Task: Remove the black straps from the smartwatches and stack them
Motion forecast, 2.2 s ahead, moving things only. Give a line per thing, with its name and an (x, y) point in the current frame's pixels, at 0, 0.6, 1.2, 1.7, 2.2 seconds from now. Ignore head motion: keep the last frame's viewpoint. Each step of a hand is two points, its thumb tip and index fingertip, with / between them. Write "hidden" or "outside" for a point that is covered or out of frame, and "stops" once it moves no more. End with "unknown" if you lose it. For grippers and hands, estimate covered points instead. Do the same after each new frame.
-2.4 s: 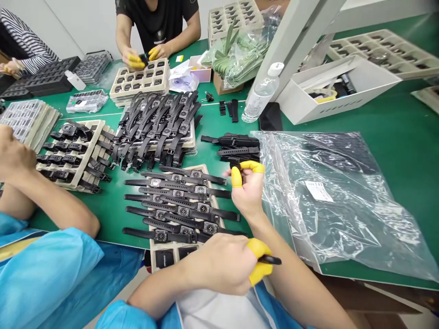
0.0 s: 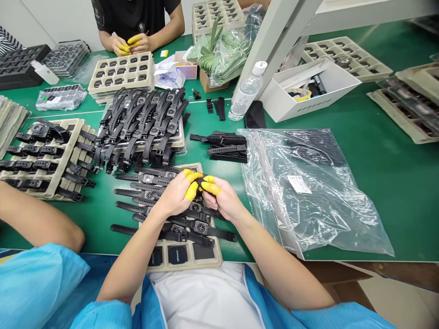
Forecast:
black smartwatch body: (198, 182) (187, 175) (197, 180) (197, 181) hidden
left hand: (195, 185)/(204, 176) (185, 173)/(181, 169) (193, 186)/(206, 173) (194, 186)/(205, 173) (197, 190)/(205, 177)

